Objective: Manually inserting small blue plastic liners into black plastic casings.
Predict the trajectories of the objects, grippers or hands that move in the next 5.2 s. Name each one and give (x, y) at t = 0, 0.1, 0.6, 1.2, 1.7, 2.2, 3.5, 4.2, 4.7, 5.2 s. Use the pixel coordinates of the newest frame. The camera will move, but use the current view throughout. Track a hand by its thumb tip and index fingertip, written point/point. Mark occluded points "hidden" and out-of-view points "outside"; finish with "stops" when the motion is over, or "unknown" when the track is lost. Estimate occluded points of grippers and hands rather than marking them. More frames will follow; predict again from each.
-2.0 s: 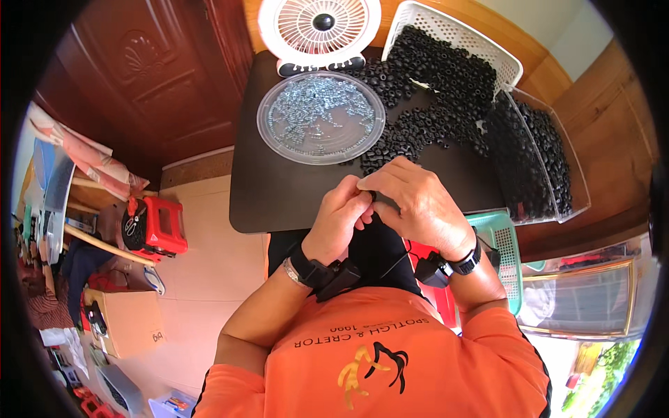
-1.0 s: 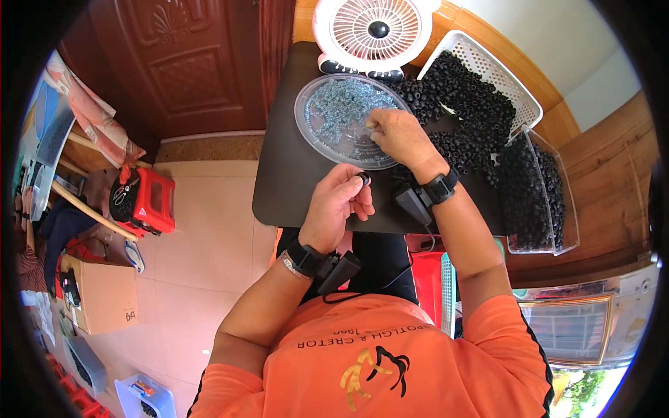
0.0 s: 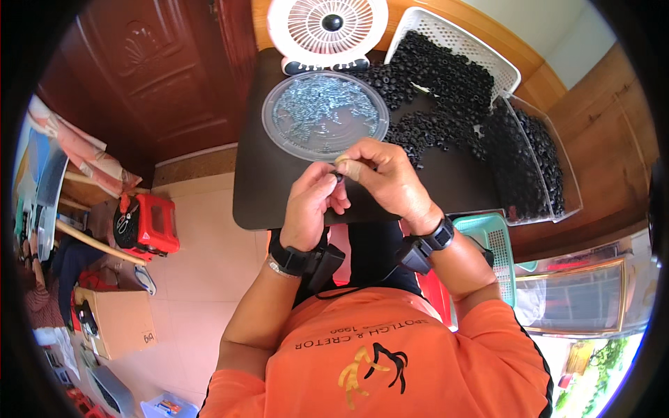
black plastic casing: (338, 177) (332, 178) (333, 180) (335, 183) (342, 182) (345, 182) (376, 211) (373, 215) (371, 210) (370, 218)
left hand: (330, 175)/(340, 175) (328, 175)/(340, 175) (315, 169)/(332, 170) (327, 179)/(338, 189) (337, 180)/(343, 185) (340, 182)/(346, 185) (366, 206)/(375, 216) (370, 211)/(373, 219) (361, 207)/(374, 212) (361, 206)/(378, 215)
right hand: (344, 166)/(343, 166) (342, 170)/(341, 170) (332, 176)/(330, 171) (397, 168)/(393, 164) (443, 149)/(446, 148) (441, 149)/(443, 147) (390, 202)/(380, 193) (389, 210)/(383, 203) (379, 219)/(375, 200) (369, 229)/(369, 200)

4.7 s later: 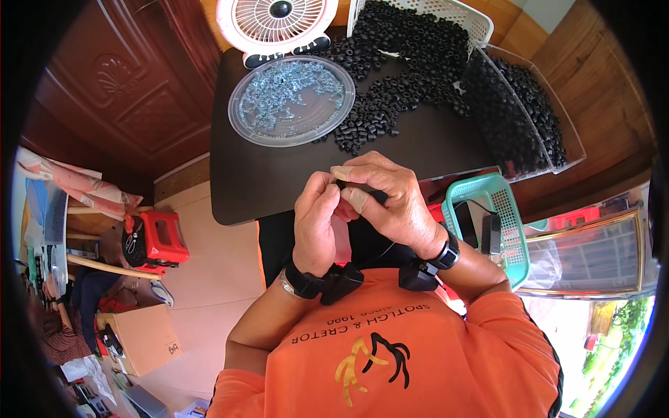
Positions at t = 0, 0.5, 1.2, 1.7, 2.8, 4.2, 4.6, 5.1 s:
black plastic casing: (340, 186) (340, 195) (351, 199) (345, 195) hidden hidden hidden hidden
black plastic casing: hidden hidden hidden hidden hidden hidden (388, 78) (370, 185)
left hand: (329, 185)/(346, 188) (329, 184)/(349, 190) (339, 193)/(360, 207) (331, 190)/(359, 189) (329, 185)/(347, 191) (322, 188)/(341, 194) (321, 187)/(340, 193) (345, 185)/(359, 190)
right hand: (349, 194)/(339, 174) (343, 206)/(334, 176) (345, 211)/(348, 177) (343, 205)/(345, 181) (550, 133)/(556, 128) (379, 97)/(380, 91) (389, 87)/(392, 80) (375, 191)/(379, 177)

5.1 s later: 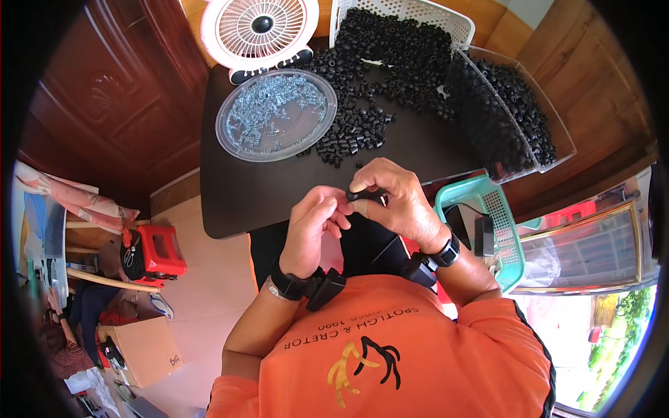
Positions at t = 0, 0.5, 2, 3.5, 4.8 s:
black plastic casing: (352, 195) (335, 205) (271, 196) (242, 206) (272, 177)
left hand: (328, 196)/(343, 200) (329, 207)/(340, 205) (264, 199)/(278, 196) (232, 208)/(247, 205) (268, 178)/(277, 178)
right hand: (358, 202)/(361, 187) (343, 212)/(340, 197) (296, 106)/(292, 101) (346, 225)/(342, 219) (301, 108)/(301, 104)

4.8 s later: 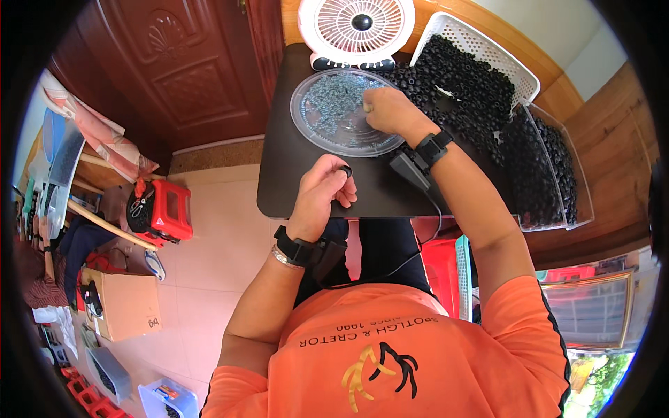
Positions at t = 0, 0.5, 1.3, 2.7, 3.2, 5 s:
black plastic casing: (345, 171) (366, 129) (375, 116) (368, 110) hidden hidden
left hand: (343, 172)/(348, 174) (363, 128)/(370, 130) (374, 113)/(377, 121) (366, 106)/(369, 113) (351, 101)/(363, 102) (407, 171)/(410, 173)
right hand: (375, 113)/(374, 110) (383, 109)/(375, 110) (374, 100)/(375, 126) (386, 103)/(386, 99) (371, 114)/(369, 101) (437, 176)/(436, 173)

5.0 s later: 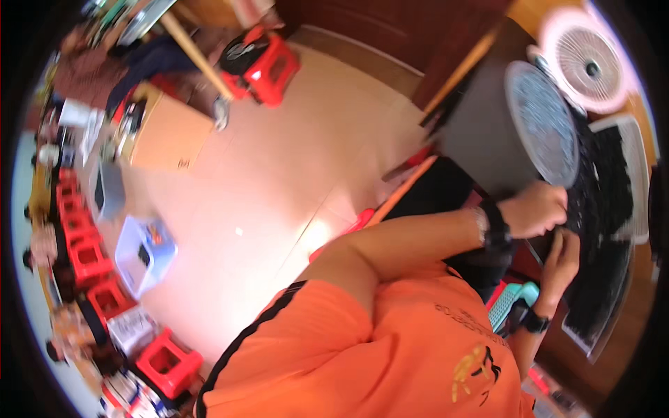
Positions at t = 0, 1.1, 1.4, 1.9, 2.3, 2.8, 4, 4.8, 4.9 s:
black plastic casing: hidden hidden hidden (550, 239) (555, 250) (549, 256) (546, 262) stops
small black plastic cap: hidden hidden hidden (564, 248) (564, 250) (559, 259) (551, 258) stops
left hand: (560, 218)/(557, 219) (569, 222)/(572, 221) (565, 229)/(564, 223) (552, 237)/(548, 241) (558, 250)/(552, 250) (553, 259)/(545, 255) (550, 251)/(547, 263) (547, 253)/(544, 271) (545, 253)/(542, 269)
right hand: (560, 234)/(560, 232) (567, 249)/(572, 242) (566, 254)/(568, 247) (566, 253)/(571, 241) (568, 255)/(570, 243) (563, 262)/(561, 258) (533, 266)/(559, 258) stops

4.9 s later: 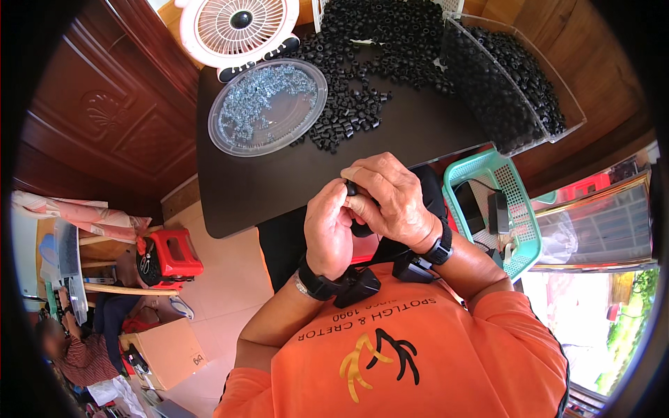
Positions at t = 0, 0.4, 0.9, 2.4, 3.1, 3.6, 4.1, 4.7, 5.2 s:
black plastic casing: hidden hidden hidden (389, 66) (334, 185) (296, 187) (295, 191) (293, 194) (274, 188)
left hand: (334, 188)/(357, 195) (332, 185)/(355, 191) (316, 183)/(341, 184) (300, 186)/(323, 186) (319, 184)/(342, 184) (282, 187)/(301, 183) (277, 189)/(301, 187) (279, 192)/(299, 189) (267, 191)/(282, 191)
right hand: (350, 200)/(351, 172) (348, 199)/(350, 178) (544, 99)/(555, 93) (383, 75)/(388, 66) (332, 198)/(342, 178) (304, 198)/(296, 180) (303, 204)/(289, 182) (301, 200)/(289, 184) (276, 126)/(277, 120)

